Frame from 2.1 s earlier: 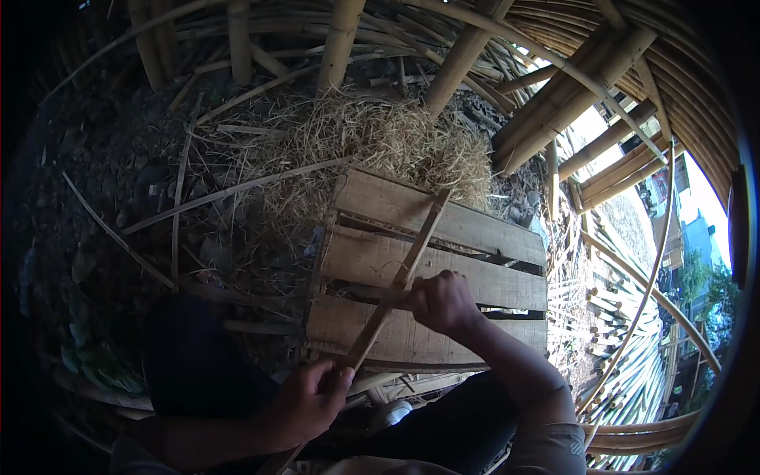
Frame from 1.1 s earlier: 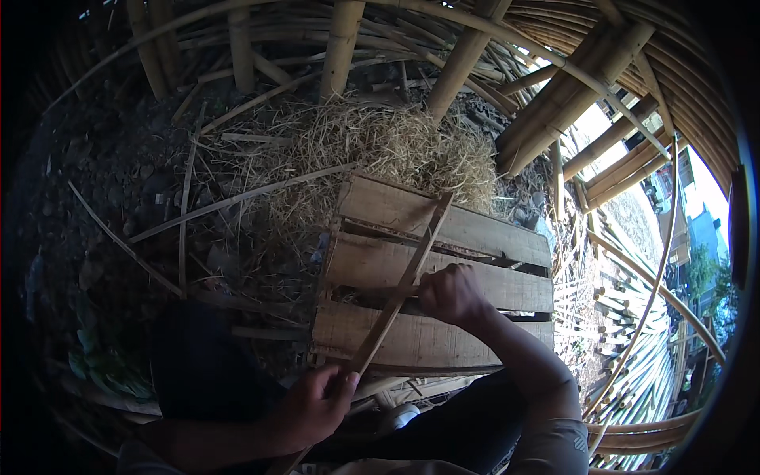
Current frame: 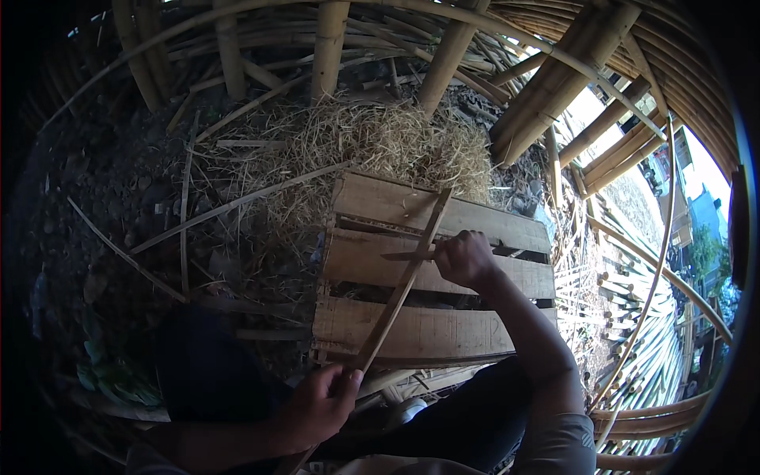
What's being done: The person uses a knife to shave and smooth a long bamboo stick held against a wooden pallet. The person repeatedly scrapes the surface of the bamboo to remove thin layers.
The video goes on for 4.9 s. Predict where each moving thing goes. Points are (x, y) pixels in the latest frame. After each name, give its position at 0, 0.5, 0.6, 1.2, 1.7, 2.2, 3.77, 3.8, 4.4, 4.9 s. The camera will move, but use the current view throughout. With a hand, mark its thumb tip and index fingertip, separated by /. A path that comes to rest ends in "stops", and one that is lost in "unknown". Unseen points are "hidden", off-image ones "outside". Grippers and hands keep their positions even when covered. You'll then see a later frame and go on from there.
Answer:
long thin bamboo stick: (387, 317) (394, 312) (392, 309) (375, 284) (375, 281) hidden (421, 313) stops
small knife: (425, 255) (429, 268) (474, 219) (481, 202) (445, 217) (460, 207) (409, 331) (409, 331) (412, 322) (436, 295)
left hand: (361, 375)/(358, 392) (360, 364)/(363, 387) (359, 357)/(363, 381) (340, 333)/(349, 363) (339, 333)/(347, 363) unknown
right hand: (438, 247)/(447, 255) (442, 266)/(449, 285) (479, 227)/(479, 243) (482, 210)/(480, 204) (456, 227)/(453, 223) (462, 210)/(462, 208) (418, 337)/(436, 341) (418, 335)/(437, 339) (430, 318)/(443, 329) (451, 293)/(453, 287)

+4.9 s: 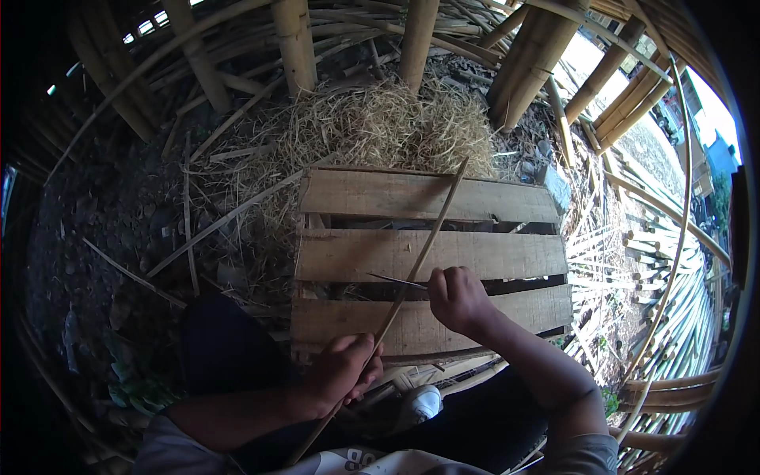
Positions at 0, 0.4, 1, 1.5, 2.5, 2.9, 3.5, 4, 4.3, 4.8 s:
long thin bamboo stick: (395, 309) (391, 303) (395, 300) (394, 295) (382, 300) (386, 304) (385, 310) stops
small knife: (418, 286) (413, 287) (399, 316) (399, 302) (382, 300) (394, 288) (390, 298) (421, 253) (420, 253) (400, 288)
right hand: (435, 282)/(435, 276) (437, 290)/(434, 283) (420, 306)/(425, 318) (413, 288)/(427, 308) (403, 289)/(420, 312) (409, 284)/(419, 304) (412, 286)/(426, 307) (422, 264)/(433, 280) (420, 269)/(431, 278) (411, 277)/(423, 286)

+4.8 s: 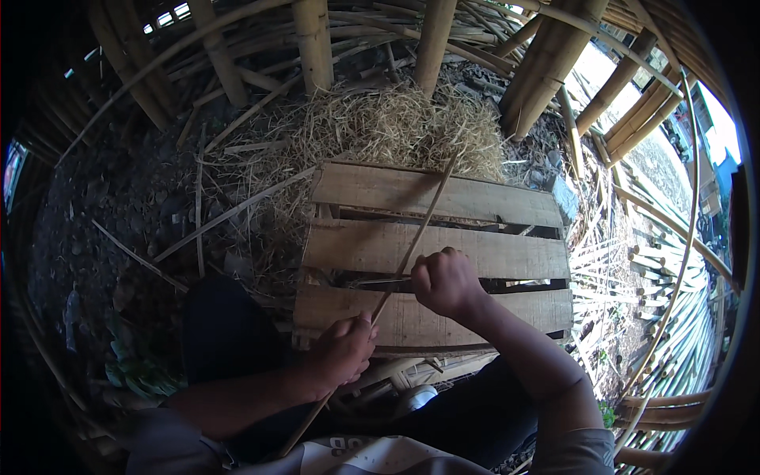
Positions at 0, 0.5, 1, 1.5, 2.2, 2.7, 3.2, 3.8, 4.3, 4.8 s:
small knife: (404, 280) (384, 292) (387, 300) (401, 282) (397, 282) (399, 276) (430, 229) (412, 257) (412, 260) (403, 255)
right hand: (415, 271)/(426, 280) (411, 285)/(417, 294) (413, 283)/(417, 290) (418, 267)/(424, 277) (420, 275)/(425, 281) (413, 275)/(424, 282) (439, 237)/(443, 242) (415, 255)/(427, 260) (417, 263)/(427, 270) (412, 260)/(420, 264)

